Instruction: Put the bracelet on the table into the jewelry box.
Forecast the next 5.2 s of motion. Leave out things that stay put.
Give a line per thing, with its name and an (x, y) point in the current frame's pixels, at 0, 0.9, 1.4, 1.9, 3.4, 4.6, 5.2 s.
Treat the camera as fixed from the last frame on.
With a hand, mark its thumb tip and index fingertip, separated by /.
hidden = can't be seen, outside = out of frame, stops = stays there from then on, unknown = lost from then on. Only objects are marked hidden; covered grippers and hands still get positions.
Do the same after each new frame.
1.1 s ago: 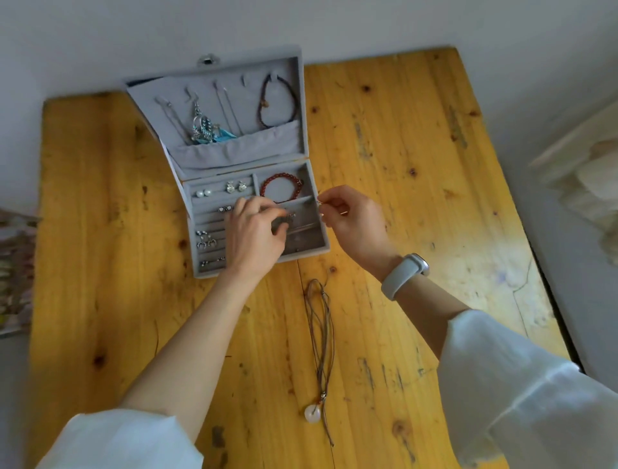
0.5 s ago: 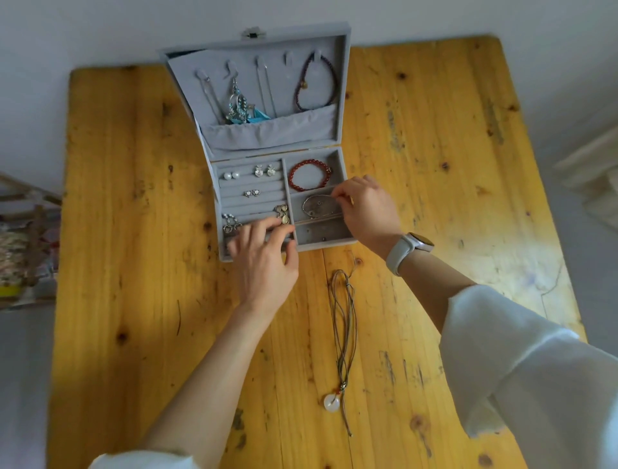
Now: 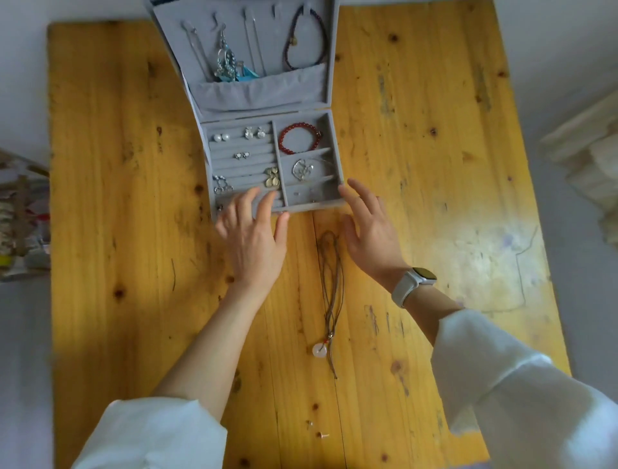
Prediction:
pale cord bracelet with red beads: hidden (467, 372) (463, 367) (497, 367) (499, 163) (510, 162) (505, 164)
left hand: (284, 212)/(272, 196) (327, 442)/(314, 412) (317, 442)/(325, 444) (355, 357)/(351, 343) (492, 114)/(499, 111) (482, 155)/(480, 139) (301, 329)/(272, 298)
right hand: (347, 215)/(342, 189) (399, 422)/(386, 401) (466, 384)/(457, 356) (469, 363)/(460, 356) (506, 187)/(501, 169) (522, 191)/(520, 168) (346, 322)/(328, 305)

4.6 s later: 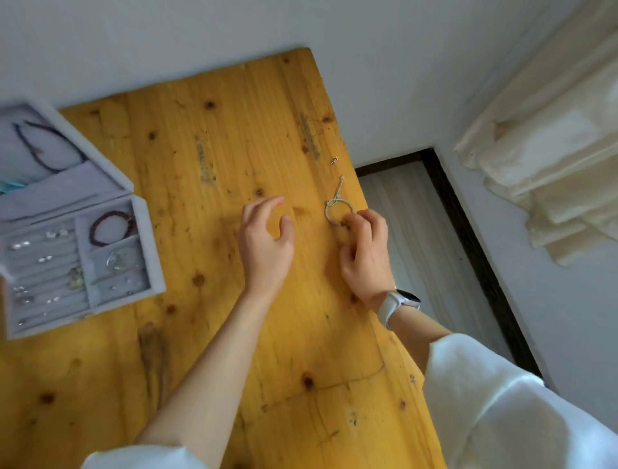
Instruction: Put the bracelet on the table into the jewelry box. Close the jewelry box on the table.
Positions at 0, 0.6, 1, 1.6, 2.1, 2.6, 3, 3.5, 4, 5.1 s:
gray jewelry box: (66, 227) (66, 227) (66, 227) (66, 227) (66, 227) (66, 227) (66, 227) (65, 233) (95, 255) (63, 265)
cord necklace with white pendant: hidden (159, 398) (202, 400) (296, 104) (310, 118) stops
left hand: (284, 218)/(285, 199) (109, 451)/(98, 409) (127, 413)/(118, 384) (273, 183)/(250, 151) (279, 179)/(249, 149) (254, 178)/(244, 158) outside outside (22, 338)/(5, 315) (61, 361)/(21, 314)
right hand: (352, 241)/(349, 215) (178, 424)/(155, 409) (204, 401)/(208, 393) (303, 93)/(293, 91) (314, 138)/(309, 126) (290, 150)/(281, 143) (64, 159)/(51, 143) outside (116, 303)/(87, 292) (132, 343)/(116, 319)

